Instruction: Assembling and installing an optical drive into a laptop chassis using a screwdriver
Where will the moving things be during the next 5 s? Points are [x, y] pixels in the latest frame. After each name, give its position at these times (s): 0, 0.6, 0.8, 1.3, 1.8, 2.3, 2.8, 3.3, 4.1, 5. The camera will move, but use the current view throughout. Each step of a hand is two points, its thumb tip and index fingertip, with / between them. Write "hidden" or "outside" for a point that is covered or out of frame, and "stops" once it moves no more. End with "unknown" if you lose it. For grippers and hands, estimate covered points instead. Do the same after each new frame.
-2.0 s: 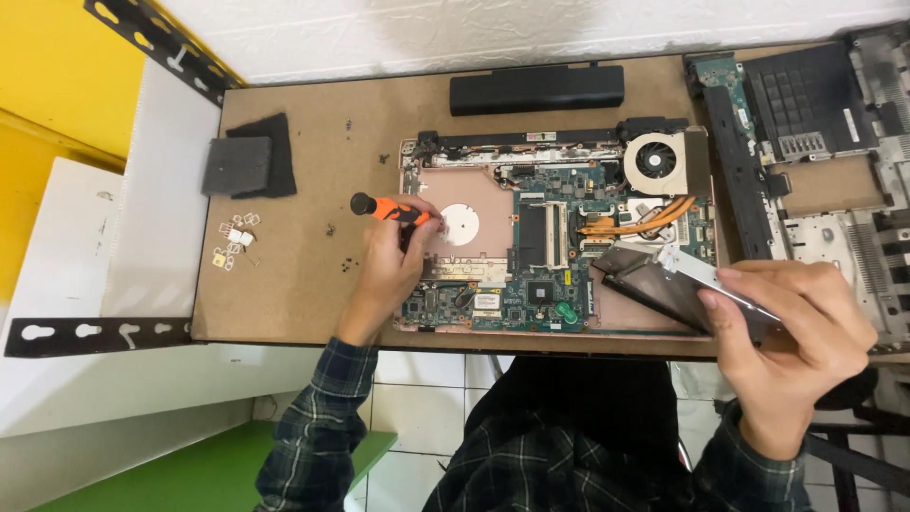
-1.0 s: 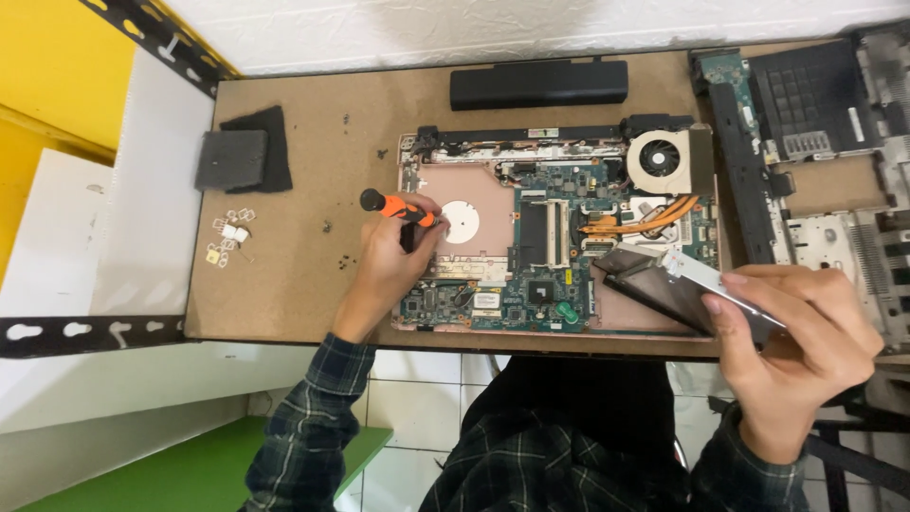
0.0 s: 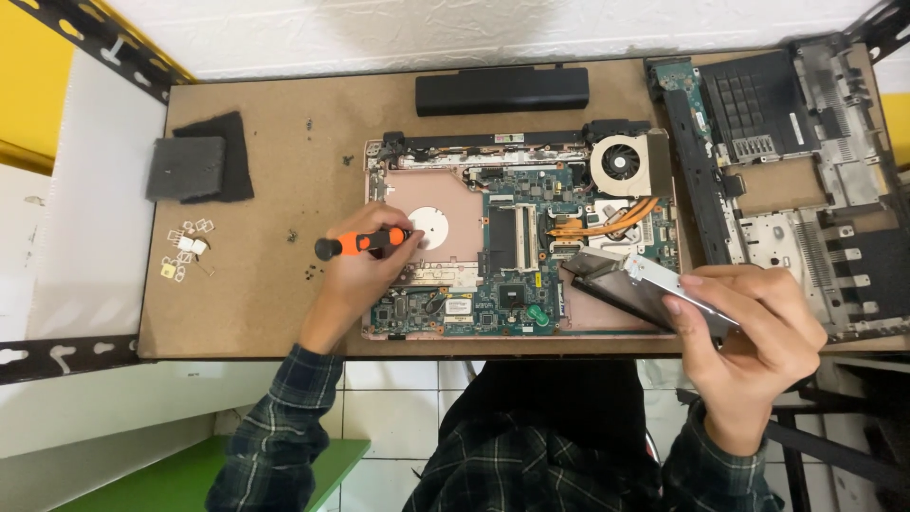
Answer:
orange and black screwdriver: [370, 242] [375, 240] [373, 242] [356, 235] [316, 219] [339, 233] [340, 224] [330, 215] [684, 145] [686, 167]
silver optical drive: [648, 297] [648, 297] [647, 298] [646, 297] [646, 295] [646, 302] [641, 295] [641, 289] [667, 272] [661, 268]
small metal bracket: [650, 270] [649, 270] [648, 271] [647, 271] [648, 271] [649, 275] [645, 281] [643, 278] [665, 257] [664, 255]
left hand: [419, 234]/[410, 233] [413, 236]/[411, 239] [414, 237]/[411, 237] [422, 237]/[407, 229] [378, 214]/[384, 221] [399, 223]/[387, 223] [389, 224]/[390, 215] [374, 211]/[356, 194] [711, 203]/[698, 199] [701, 214]/[682, 207]
right hand: [670, 289]/[688, 277] [671, 287]/[688, 279] [671, 287]/[688, 279] [669, 288]/[687, 279] [671, 287]/[688, 279] [673, 292]/[686, 284] [667, 300]/[688, 285] [674, 292]/[685, 281] [685, 269]/[690, 258] [684, 269]/[691, 254]

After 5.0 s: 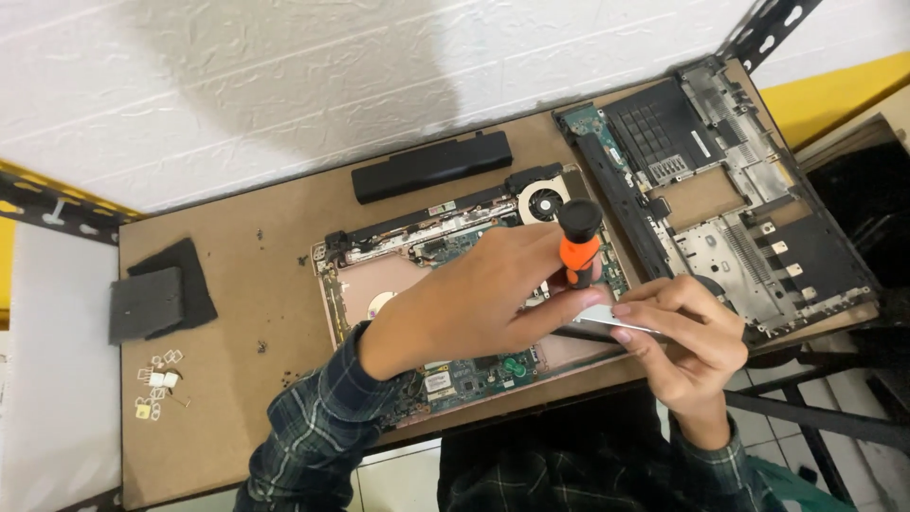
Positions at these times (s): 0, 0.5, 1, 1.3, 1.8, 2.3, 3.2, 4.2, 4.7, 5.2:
orange and black screwdriver: [579, 256] [578, 260] [578, 258] [602, 269] [599, 266] [598, 244] [608, 250] [595, 234] [600, 213] [575, 195]
silver optical drive: [597, 327] [597, 329] [594, 328] [601, 333] [623, 332] [592, 329] [607, 337] [594, 307] [590, 316] [585, 320]
small metal bracket: [597, 314] [597, 314] [594, 317] [611, 324] [625, 319] [624, 319] [622, 318] [600, 292] [593, 284] [592, 290]
left hand: [599, 300]/[588, 288] [595, 302]/[588, 292] [593, 302]/[584, 297] [617, 321]/[609, 275] [622, 325]/[583, 291] [596, 296]/[599, 293] [622, 302]/[591, 277] [591, 241]/[598, 244] [599, 261]/[606, 246] [581, 256]/[596, 243]
right hand: [617, 324]/[619, 309] [616, 326]/[619, 311] [613, 323]/[617, 312] [615, 326]/[619, 311] [602, 323]/[615, 309] [605, 304]/[601, 298] [648, 334]/[640, 245] [617, 285]/[627, 269] [622, 299]/[608, 276] [624, 301]/[608, 282]

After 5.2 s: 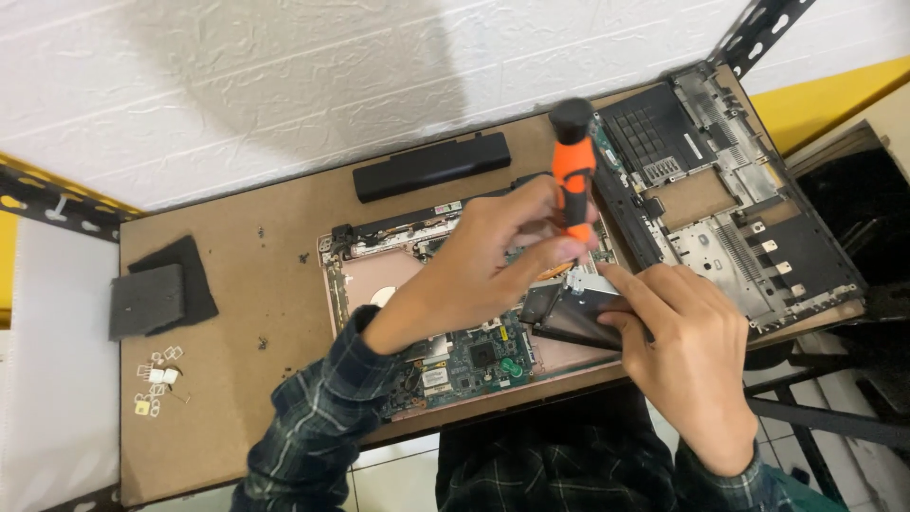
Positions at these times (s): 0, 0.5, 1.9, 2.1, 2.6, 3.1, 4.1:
orange and black screwdriver: [574, 185] [335, 259] [340, 283] [341, 283] [282, 297] [261, 427] [258, 454]
silver optical drive: [583, 311] [576, 319] [576, 322] [575, 322] [578, 322] [572, 326] [594, 333]
small metal bracket: [590, 282] [583, 289] [584, 293] [583, 294] [585, 296] [577, 303] [585, 318]
left hand: [581, 243]/[594, 231] [387, 288]/[374, 266] [383, 299]/[362, 283] [381, 301]/[365, 284] [341, 302]/[321, 288] [272, 438]/[278, 411] [579, 330]/[575, 299]
right hand: [621, 293]/[605, 273] [611, 295]/[599, 278] [609, 299]/[597, 282] [610, 301]/[597, 282] [608, 299]/[598, 285] [606, 303]/[595, 286] [613, 313]/[597, 294]

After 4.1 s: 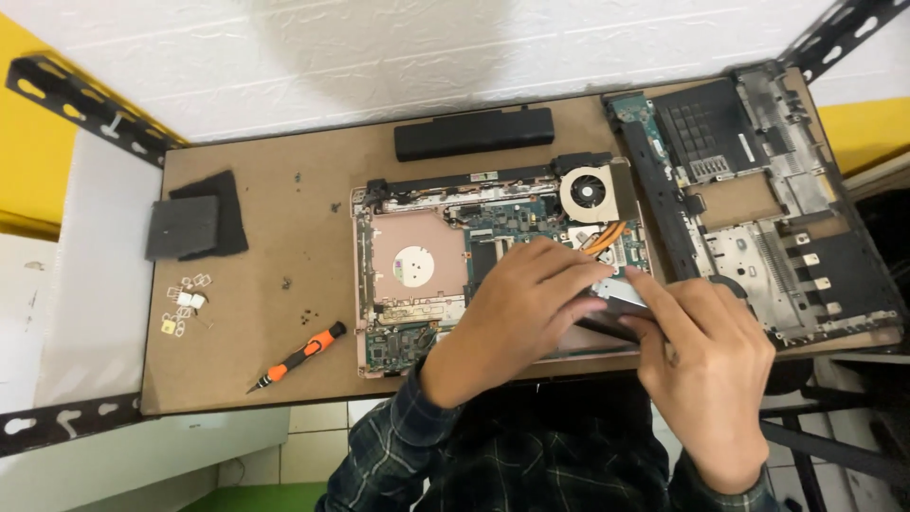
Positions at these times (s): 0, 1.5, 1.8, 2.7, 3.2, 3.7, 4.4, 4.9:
silver optical drive: [619, 311] [636, 311] [636, 311] [634, 315] [634, 314] [622, 319] [619, 341] [620, 335]
small metal bracket: [616, 289] [328, 299] [305, 301] [419, 297] [425, 300] stops
left hand: [604, 305]/[606, 273] [316, 302]/[334, 325] [292, 310]/[277, 317] [411, 293]/[413, 288] [413, 293]/[412, 298] [612, 393]/[562, 272] [653, 412]/[593, 259] [651, 413]/[615, 273]
right hand: [640, 295]/[628, 273] [624, 320]/[662, 287] [626, 319]/[661, 289] [624, 322]/[659, 290] [628, 327]/[653, 301] [613, 344]/[651, 325] [674, 410]/[661, 346] [652, 350]/[619, 296]

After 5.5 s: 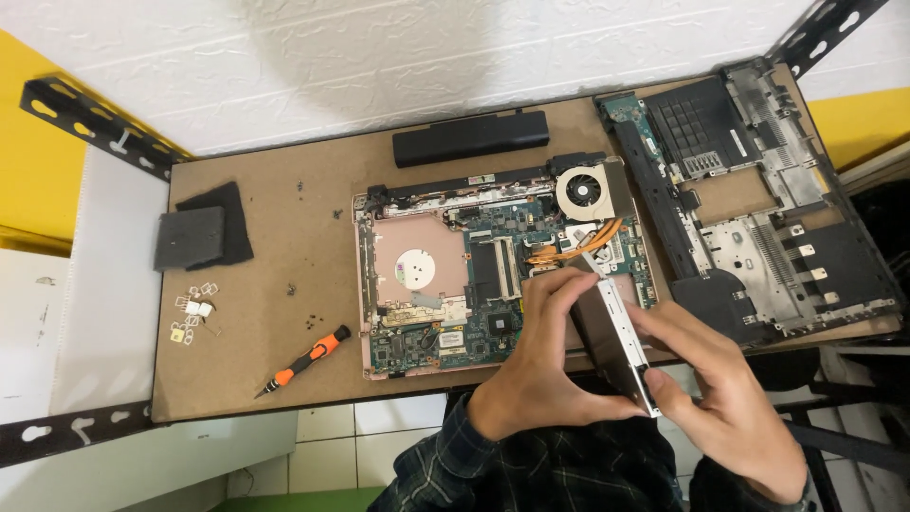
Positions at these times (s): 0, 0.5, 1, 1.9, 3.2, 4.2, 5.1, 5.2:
silver optical drive: [611, 338] [626, 349] [605, 329] [591, 310] [554, 303] [575, 320] [602, 283] [606, 286]
left hand: [641, 408]/[599, 277] [652, 429]/[627, 326] [582, 399]/[553, 253] [606, 373]/[578, 245] [477, 288]/[494, 270] [464, 326]/[504, 261] [584, 362]/[576, 300] [590, 366]/[582, 304]
right hand: [649, 367]/[622, 308] [671, 408]/[619, 287] [639, 400]/[599, 276] [626, 384]/[588, 278] [633, 345]/[630, 301] [651, 302]/[658, 298] [595, 360]/[598, 268] [599, 361]/[603, 271]

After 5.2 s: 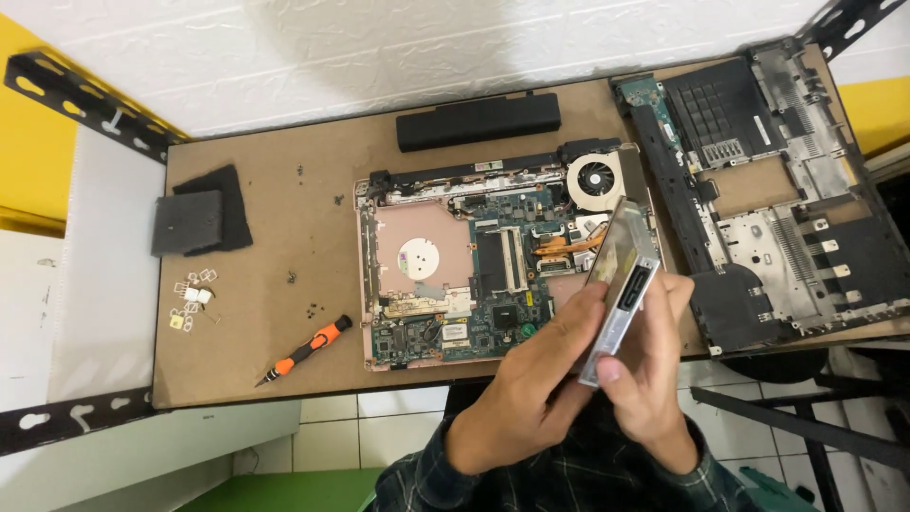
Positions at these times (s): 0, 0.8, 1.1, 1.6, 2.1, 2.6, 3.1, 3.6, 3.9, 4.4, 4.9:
silver optical drive: [620, 287] [591, 313] [596, 315] [609, 323] [603, 336] [604, 353] [609, 330] [594, 341] [598, 345] [598, 347] [584, 325]
left hand: [600, 371]/[595, 308] [598, 386]/[579, 268] [605, 399]/[583, 275] [615, 415]/[612, 296] [602, 378]/[597, 268] [605, 393]/[598, 305] [608, 406]/[605, 317] [603, 408]/[579, 312] [606, 424]/[581, 320] [608, 413]/[583, 320] [592, 362]/[570, 293]
right hand: [611, 368]/[617, 269] [612, 397]/[582, 293] [650, 404]/[615, 260] [637, 399]/[642, 254] [605, 408]/[623, 306] [609, 453]/[614, 322] [630, 368]/[656, 221] [621, 397]/[596, 258] [623, 404]/[593, 267] [619, 397]/[592, 258] [601, 372]/[602, 260]

